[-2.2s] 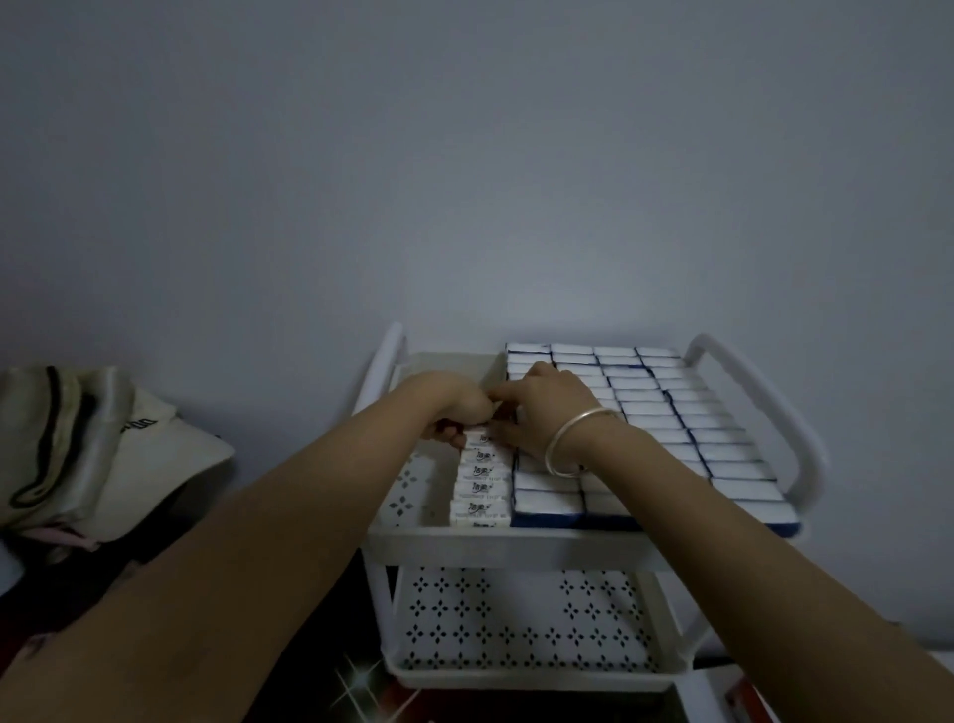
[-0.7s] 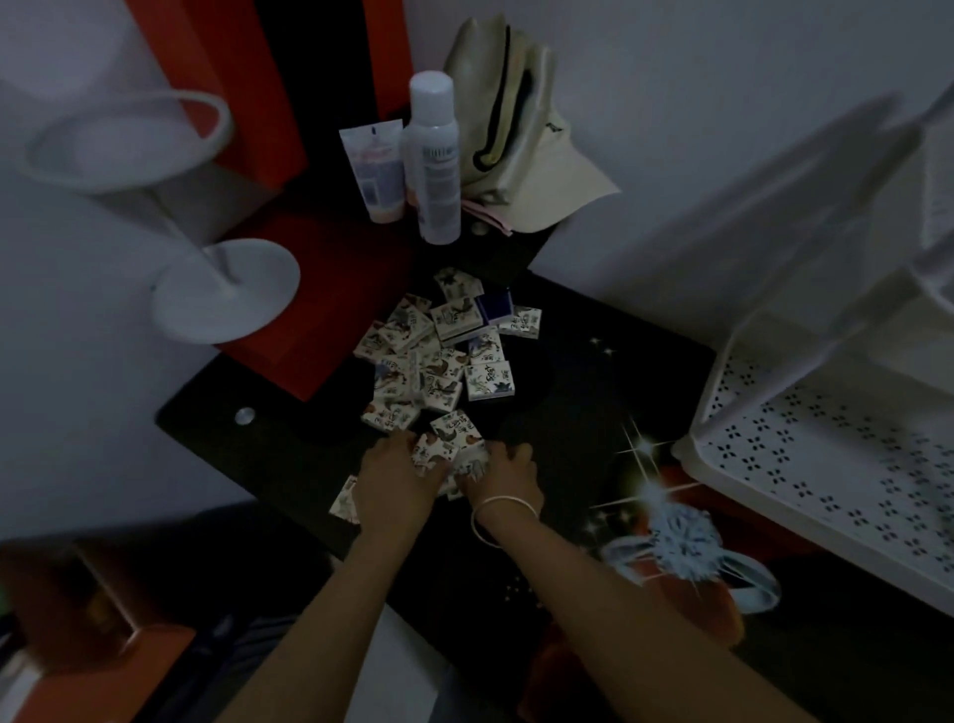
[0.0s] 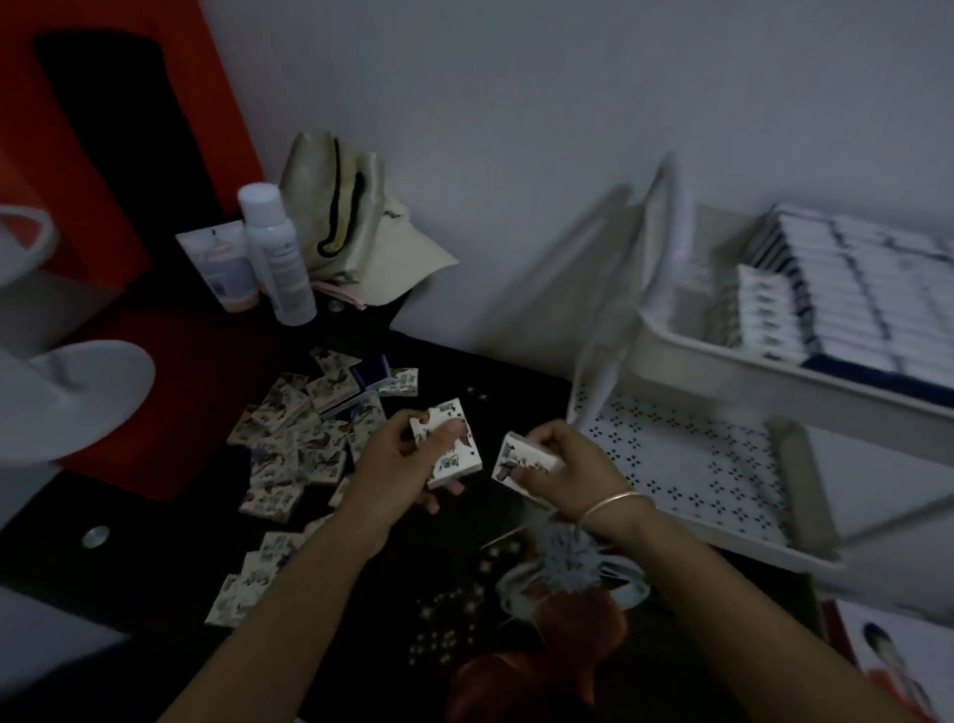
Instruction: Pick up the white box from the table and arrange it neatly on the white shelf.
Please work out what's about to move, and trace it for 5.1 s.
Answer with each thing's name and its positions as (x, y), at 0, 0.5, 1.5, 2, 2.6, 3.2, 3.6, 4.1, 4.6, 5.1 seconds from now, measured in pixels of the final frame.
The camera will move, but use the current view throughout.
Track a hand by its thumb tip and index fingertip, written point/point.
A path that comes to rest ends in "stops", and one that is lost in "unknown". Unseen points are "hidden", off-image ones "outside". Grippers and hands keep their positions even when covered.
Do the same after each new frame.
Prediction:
small white patterned box: (446, 441) (754, 129) (780, 199) (762, 270) (774, 268) stops
small white patterned box: (526, 467) (870, 210) (832, 184) (766, 239) (779, 253) stops
small white patterned box: hidden hidden hidden hidden hidden (296, 553) (296, 553) (301, 546) (507, 321) (782, 187)
small white patterned box: hidden hidden hidden hidden hidden (335, 542) (335, 542) (361, 528) (587, 370) (896, 248)
left hand: (461, 420)/(453, 421) (792, 71)/(754, 102) (792, 207)/(775, 191) (730, 256)/(740, 273) (762, 222)/(761, 264) (271, 545)/(286, 521) (266, 587)/(236, 555) (297, 545)/(284, 531) (507, 313)/(511, 275) (766, 184)/(781, 152)
right hand: (510, 470)/(527, 449) (821, 204)/(839, 175) (823, 195)/(842, 168) (767, 236)/(758, 222) (806, 222)/(760, 218) (416, 513)/(404, 510) (335, 514)/(357, 496) (330, 549)/(368, 502) (565, 330)/(575, 330) (905, 205)/(889, 217)

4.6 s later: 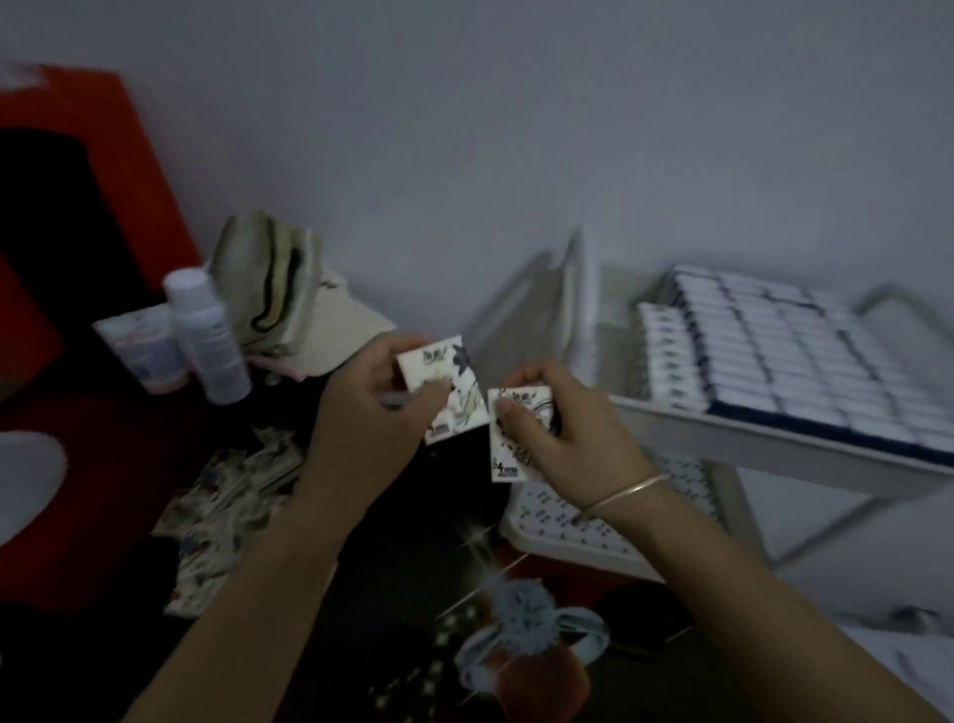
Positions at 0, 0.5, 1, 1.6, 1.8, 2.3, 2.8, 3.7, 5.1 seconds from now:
small white patterned box: (444, 388) (669, 256) (654, 316) (643, 314) stops
small white patterned box: (520, 432) (769, 306) (727, 245) (658, 296) (651, 298) hidden hidden hidden (657, 292)
small white patterned box: hidden hidden hidden hidden hidden hidden (249, 637) (276, 624) (673, 175)
small white patterned box: (312, 567) (312, 567) (312, 567) (312, 567) (312, 567) (312, 567) (312, 567) (341, 571) (666, 244)
left hand: (442, 382)/(443, 349) (665, 251)/(673, 225) (647, 298)/(668, 297) (668, 284)/(656, 305) (685, 267)/(655, 296) (588, 273)/(619, 278) (250, 646)/(257, 620) (272, 630)/(242, 617) (661, 174)/(645, 166)
right hand: (497, 396)/(507, 394) (770, 270)/(761, 279) (725, 217)/(735, 230) (656, 285)/(657, 278) (665, 285)/(655, 286) (696, 285)/(703, 313) (383, 560)/(382, 558) (329, 576)/(346, 555) (687, 239)/(679, 229)

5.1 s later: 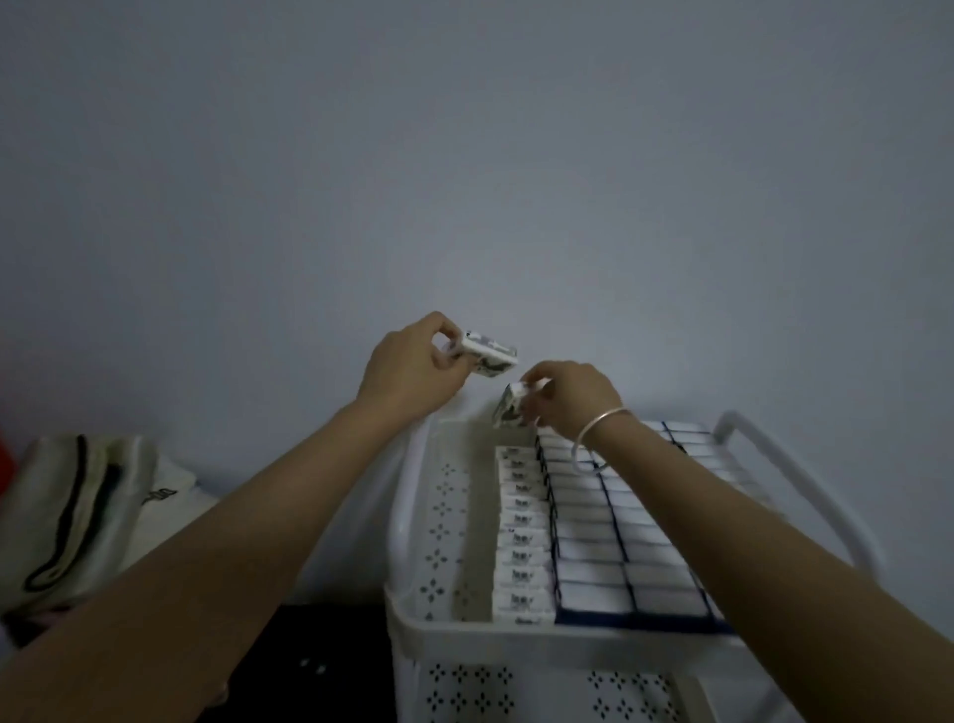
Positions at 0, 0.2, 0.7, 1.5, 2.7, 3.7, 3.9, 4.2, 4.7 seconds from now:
small white patterned box: (484, 353) (492, 373) (513, 409) (506, 437) stops
small white patterned box: (511, 404) (513, 426) (510, 436) (509, 449) stops
small white patterned box: hidden hidden hidden hidden outside (241, 577) (405, 458) (485, 538) (480, 601)
small white patterned box: hidden hidden hidden hidden outside (326, 678) (487, 535) (571, 478) (474, 486)
left hand: (474, 353)/(460, 346) (491, 329)/(476, 351) (507, 411)/(513, 393) (320, 452)/(356, 448) outside (229, 554)/(203, 517) (411, 444)/(393, 389) (488, 534)/(497, 470) (463, 601)/(484, 568)
right hand: (524, 401)/(518, 390) (511, 401)/(506, 400) (521, 429)/(513, 431) (420, 533)/(399, 552) outside (341, 666)/(336, 603) (501, 546)/(515, 478) (583, 459)/(588, 426) (481, 479)/(472, 441)

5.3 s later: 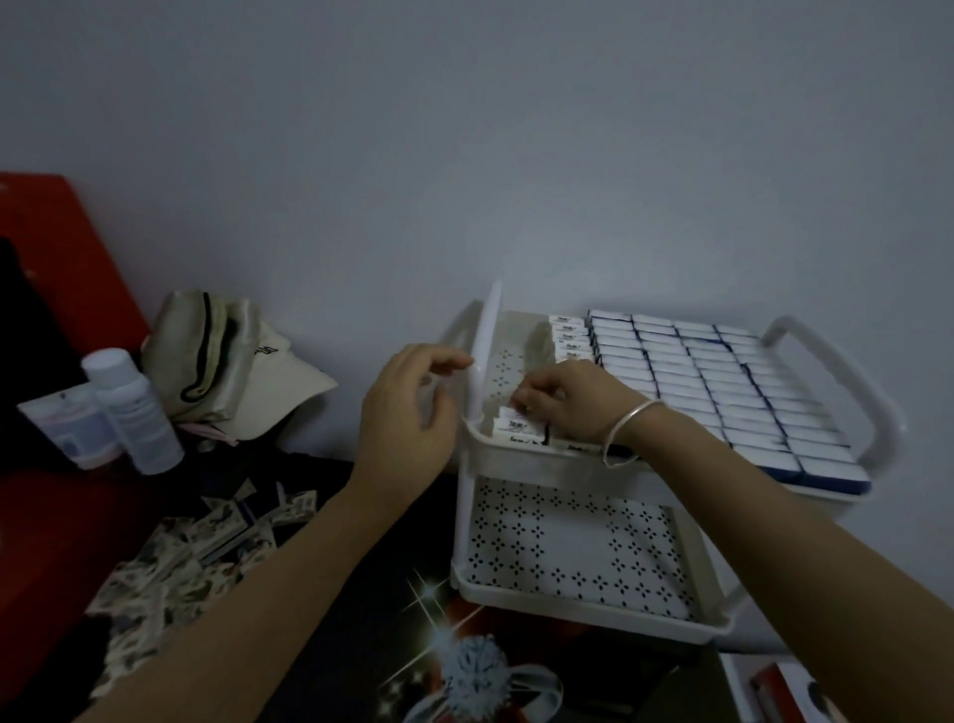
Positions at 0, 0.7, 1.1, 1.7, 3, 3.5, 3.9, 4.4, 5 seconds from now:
small white patterned box: hidden hidden (190, 618) (189, 594) (531, 285) (523, 359) (527, 378) (524, 387) hidden
small white patterned box: (260, 549) (260, 549) (259, 551) (290, 581) (574, 338) (542, 391) (533, 395) (523, 403) hidden
left hand: (440, 385)/(464, 359) (214, 643)/(233, 627) (170, 608)/(129, 611) (174, 618)/(160, 606) (524, 275)/(518, 263) (541, 344)/(542, 327) (523, 385)/(522, 368) (525, 368)/(538, 372) (553, 375)/(530, 379)
right hand: (517, 390)/(518, 407) (313, 594)/(286, 582) (260, 607)/(260, 535) (274, 595)/(312, 559) (561, 363)/(604, 350) (538, 347)/(551, 363) (527, 382)/(550, 389) (527, 385)/(552, 351) (556, 380)/(533, 376)

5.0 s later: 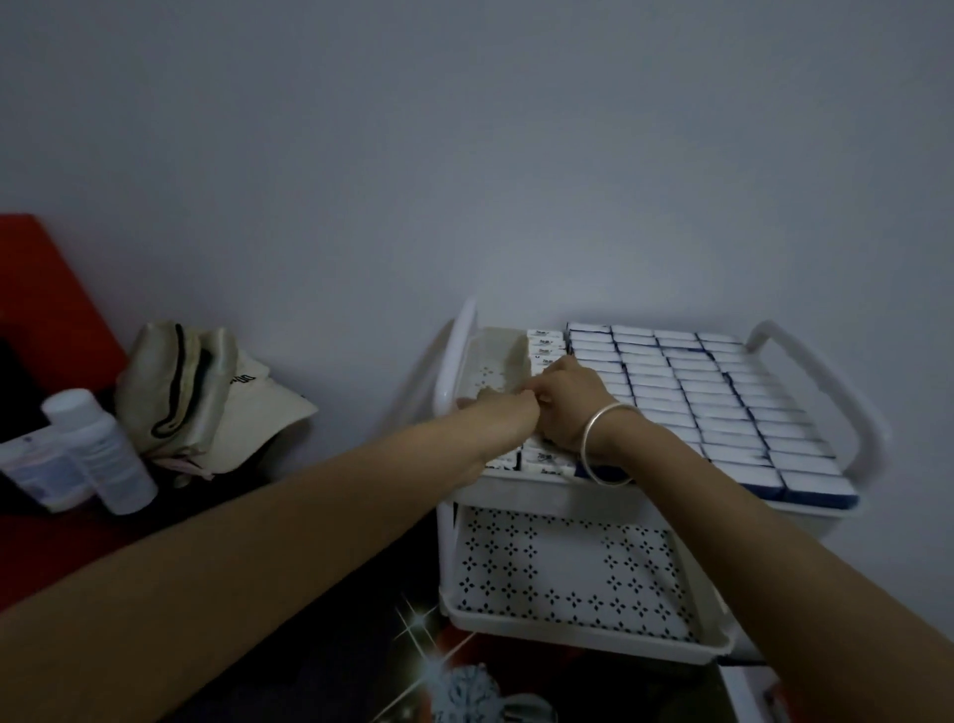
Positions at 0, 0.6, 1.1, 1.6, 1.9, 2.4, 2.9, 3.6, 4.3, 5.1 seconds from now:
small white patterned box: hidden hidden hidden (117, 676) (136, 662) (172, 641) (310, 394) (518, 383) (513, 395) (508, 408)
small white patterned box: hidden hidden hidden (169, 662) (228, 664) (265, 667) (344, 514) (592, 359) (544, 346) (507, 395)
left hand: (525, 395)/(506, 399) (525, 376)/(519, 393) (185, 663)/(221, 642) (67, 714)/(91, 683) (139, 668)/(100, 663) (168, 647)/(161, 640) (298, 426)/(292, 409) (541, 341)/(504, 336) (505, 386)/(504, 378) (422, 393)/(447, 386)
right hand: (531, 400)/(509, 395) (558, 385)/(514, 368) (326, 599)/(292, 607) (206, 709)/(164, 654) (231, 694)/(233, 674) (262, 672)/(278, 644) (323, 505)/(337, 475) (584, 349)/(612, 334) (543, 341)/(555, 318) (512, 387)/(514, 392)

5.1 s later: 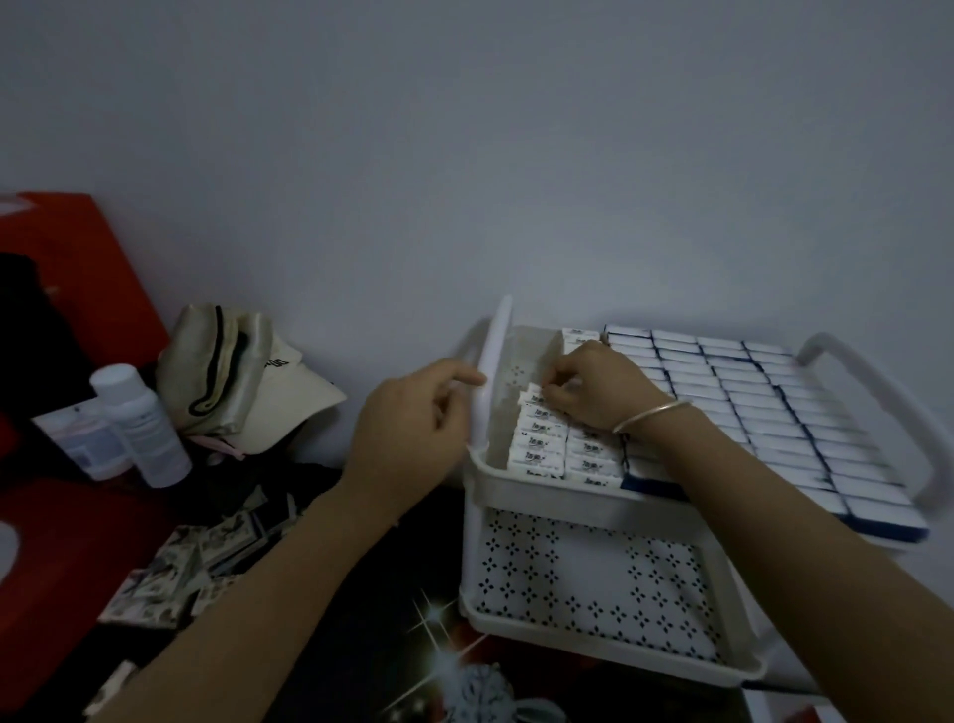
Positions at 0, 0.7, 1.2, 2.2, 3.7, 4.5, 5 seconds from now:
small white patterned box: (113, 686) (113, 686) (123, 689) (195, 606) (566, 317) (549, 362) hidden
small white patterned box: (213, 596) (213, 596) (219, 595) (284, 596) (544, 380) (543, 381) hidden
left hand: (457, 389)/(482, 383) (186, 661)/(196, 639) (144, 687)/(105, 686) (242, 587)/(228, 580) (590, 311)/(580, 292) (566, 326)/(570, 341) unknown
right hand: (545, 387)/(547, 393) (318, 623)/(301, 613) (224, 591)/(260, 554) (275, 607)/(291, 598) (545, 370)/(544, 361) (572, 371)/(550, 363) (576, 384)/(548, 376)

